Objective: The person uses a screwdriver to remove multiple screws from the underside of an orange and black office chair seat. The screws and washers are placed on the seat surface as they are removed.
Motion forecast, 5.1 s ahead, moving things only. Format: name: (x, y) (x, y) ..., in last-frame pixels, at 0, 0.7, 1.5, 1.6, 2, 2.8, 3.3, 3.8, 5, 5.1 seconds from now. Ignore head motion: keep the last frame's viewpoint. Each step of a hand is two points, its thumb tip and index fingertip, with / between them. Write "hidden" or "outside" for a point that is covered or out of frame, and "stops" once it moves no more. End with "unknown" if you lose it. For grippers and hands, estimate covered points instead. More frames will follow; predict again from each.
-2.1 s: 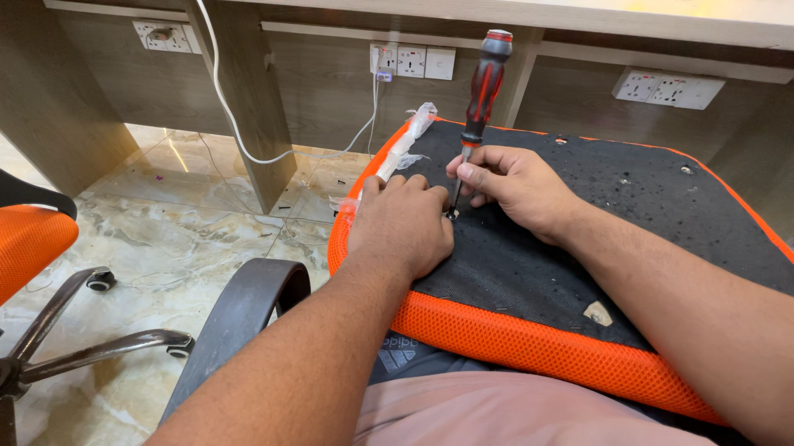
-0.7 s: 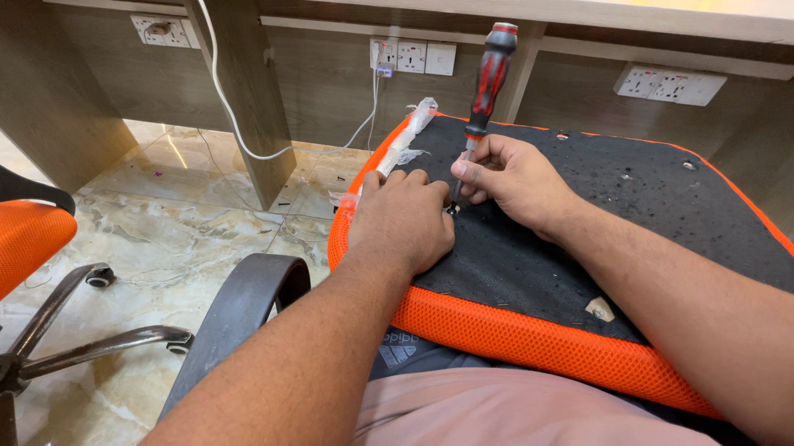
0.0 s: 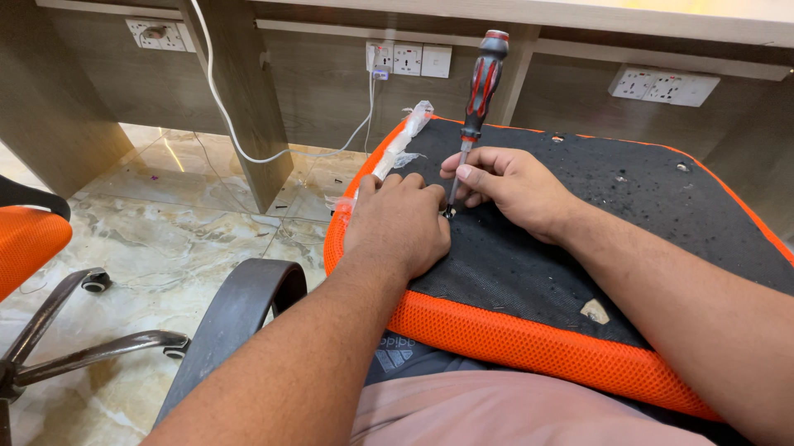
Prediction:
red and black screwdriver: (473, 124) (470, 124) (467, 126) (471, 125) (484, 128) (481, 126) (483, 128) (475, 125) (554, 117) (563, 117)
left hand: (437, 220)/(436, 205) (437, 219)/(436, 207) (438, 219)/(435, 207) (437, 219)/(434, 208) (440, 221)/(434, 206) (438, 220)/(434, 204) (437, 219)/(435, 203) (436, 219)/(433, 208) (473, 223)/(467, 211) (502, 224)/(492, 208)
right hand: (461, 170)/(447, 172) (450, 174)/(449, 178) (452, 171)/(451, 170) (460, 165)/(448, 166) (466, 161)/(455, 166) (455, 170)/(454, 173) (459, 169)/(445, 169) (462, 170)/(449, 172) (526, 147)/(521, 152) (540, 152)/(536, 158)

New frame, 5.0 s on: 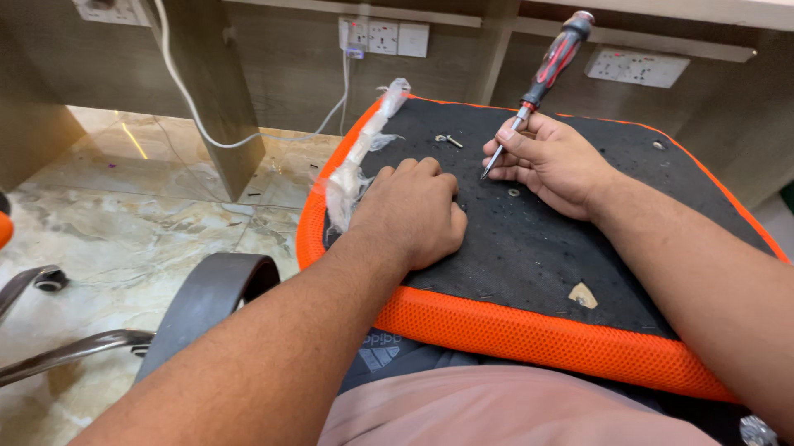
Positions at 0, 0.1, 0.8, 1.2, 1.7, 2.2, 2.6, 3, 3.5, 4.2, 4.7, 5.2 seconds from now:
red and black screwdriver: (532, 98) (542, 97) (756, 136) (717, 121) (689, 109) (682, 114) (689, 117) (701, 115) (733, 98) (718, 100) (709, 109) (717, 105)
left hand: (452, 208)/(446, 196) (481, 208)/(470, 193) (658, 225)/(637, 212) (659, 227)/(627, 202) (649, 214)/(612, 199) (646, 214)/(624, 210) (642, 211)/(625, 204) (652, 203)/(638, 198) (658, 203)/(635, 202) (656, 211)/(629, 208) (678, 189)/(669, 189) (676, 190)/(672, 181)
right hand: (505, 129)/(499, 134) (518, 134)/(514, 140) (690, 177)/(678, 175) (672, 166)/(667, 162) (656, 150)/(644, 145) (654, 163)/(633, 149) (658, 168)/(647, 154) (667, 165)/(647, 156) (719, 117)/(708, 104) (717, 114)/(692, 115) (731, 112)/(669, 118) (720, 116)/(670, 137)

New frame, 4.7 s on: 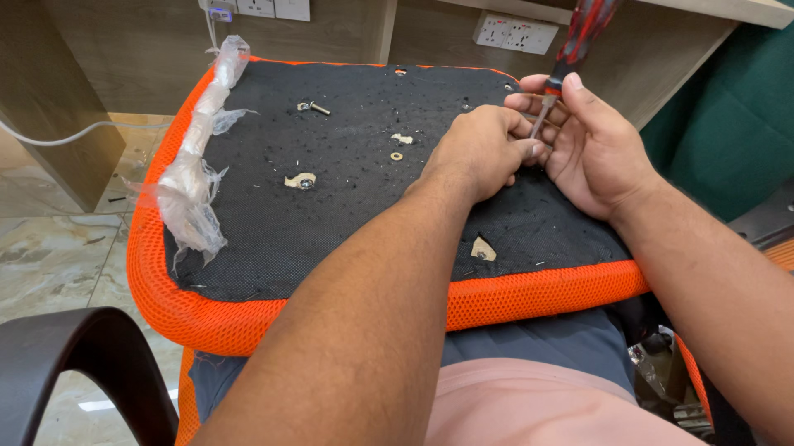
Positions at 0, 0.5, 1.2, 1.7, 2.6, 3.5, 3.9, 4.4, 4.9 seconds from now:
left hand: (543, 152)/(537, 153) (542, 153)/(539, 145) (540, 158)/(528, 124) (542, 157)/(524, 137) (552, 157)/(528, 140) (486, 179)/(500, 171) stops
right hand: (578, 74)/(530, 82) (570, 78)/(532, 101) (540, 112)/(515, 109) (540, 114)/(520, 113) (537, 126)/(526, 121) (530, 126)/(523, 115) (527, 128)/(526, 113) (526, 130)/(522, 116) (527, 130)/(521, 118)

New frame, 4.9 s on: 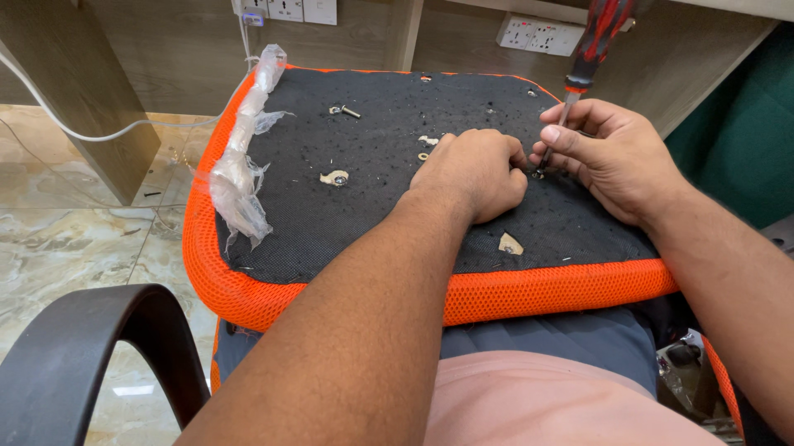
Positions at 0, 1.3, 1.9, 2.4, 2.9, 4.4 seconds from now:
left hand: (508, 180)/(521, 170) (508, 181)/(522, 172) (507, 179)/(522, 171) (507, 179)/(519, 172) (510, 179)/(522, 170) (459, 161)/(462, 124)
right hand: (554, 132)/(548, 120) (562, 125)/(549, 114) (554, 130)/(552, 118) (551, 132)/(545, 122) (557, 124)/(549, 119) (537, 174)/(533, 162)

